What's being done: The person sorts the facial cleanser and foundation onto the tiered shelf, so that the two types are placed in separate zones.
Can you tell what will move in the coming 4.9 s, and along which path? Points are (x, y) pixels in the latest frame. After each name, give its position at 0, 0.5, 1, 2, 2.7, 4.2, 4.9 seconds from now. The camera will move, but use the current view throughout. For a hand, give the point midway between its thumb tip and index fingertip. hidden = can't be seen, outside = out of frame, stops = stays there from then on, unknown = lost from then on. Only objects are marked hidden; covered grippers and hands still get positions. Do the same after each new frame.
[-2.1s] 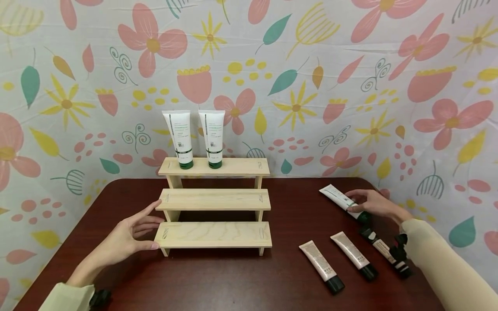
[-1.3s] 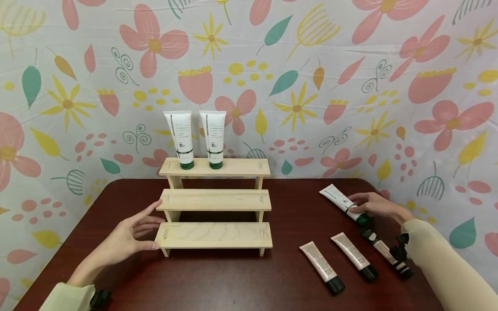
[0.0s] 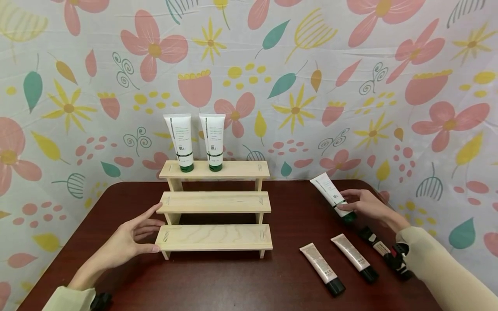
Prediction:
white cleanser tube with green cap: (333, 197) (326, 195) (318, 193) (292, 173) (265, 151) (246, 142) (245, 142)
right hand: (347, 200) (340, 199) (332, 199) (304, 180) (273, 159) (253, 148) (269, 168)

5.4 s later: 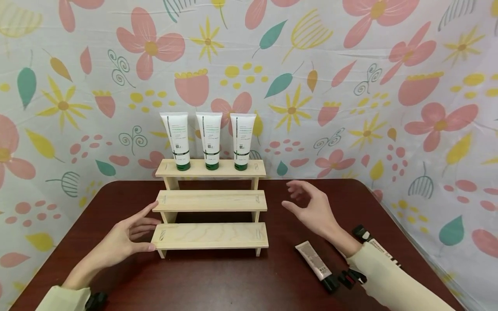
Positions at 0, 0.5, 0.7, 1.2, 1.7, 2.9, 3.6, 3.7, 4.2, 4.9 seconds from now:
beige foundation tube with black cap: (317, 266) (317, 266) (317, 266) (317, 266) (317, 266) (314, 264) (312, 264) (312, 264) (310, 263) (304, 256)
right hand: (293, 194) (313, 223) (320, 235) (323, 256) (323, 260) (321, 261) (321, 265) (321, 265) (319, 263) (314, 254)

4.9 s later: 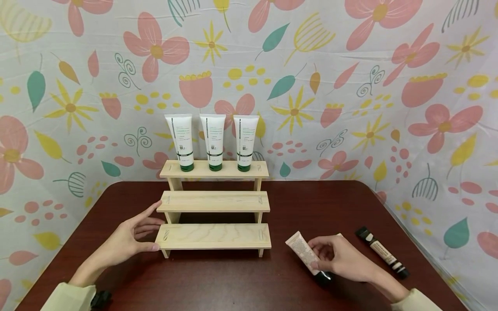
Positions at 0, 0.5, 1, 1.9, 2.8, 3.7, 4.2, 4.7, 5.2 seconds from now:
beige foundation tube with black cap: (307, 257) (299, 246) (290, 237) (259, 216) (207, 190) (184, 184) stops
right hand: (317, 255) (309, 248) (299, 238) (267, 216) (215, 191) (193, 185) (190, 185) (190, 187) (196, 188)

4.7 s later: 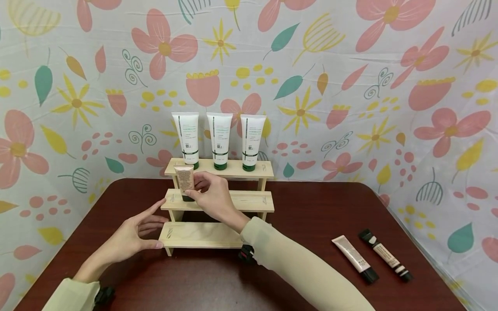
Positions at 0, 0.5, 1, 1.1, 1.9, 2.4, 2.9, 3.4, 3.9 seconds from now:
right hand: (195, 185) (201, 187) (217, 194) (221, 196) (264, 212) (300, 219) (340, 234) (364, 248) (365, 253)

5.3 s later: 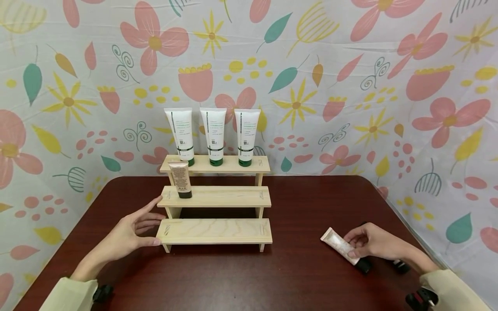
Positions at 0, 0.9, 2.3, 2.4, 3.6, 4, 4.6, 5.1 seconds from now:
beige foundation tube with black cap: (344, 249) (335, 240) (317, 226) (315, 224) (272, 198) (245, 190) (221, 181) (214, 178)
right hand: (354, 248) (347, 241) (326, 228) (325, 226) (281, 201) (253, 195) (229, 183) (222, 180)

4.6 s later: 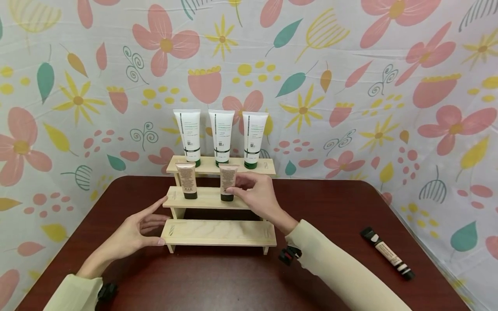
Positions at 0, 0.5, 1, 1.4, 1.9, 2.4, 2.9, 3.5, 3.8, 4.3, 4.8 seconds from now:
right hand: (235, 185) (228, 182) (226, 181) (227, 183) (227, 184) (229, 183) (244, 190) (279, 199) (301, 204) (337, 219) (367, 232)

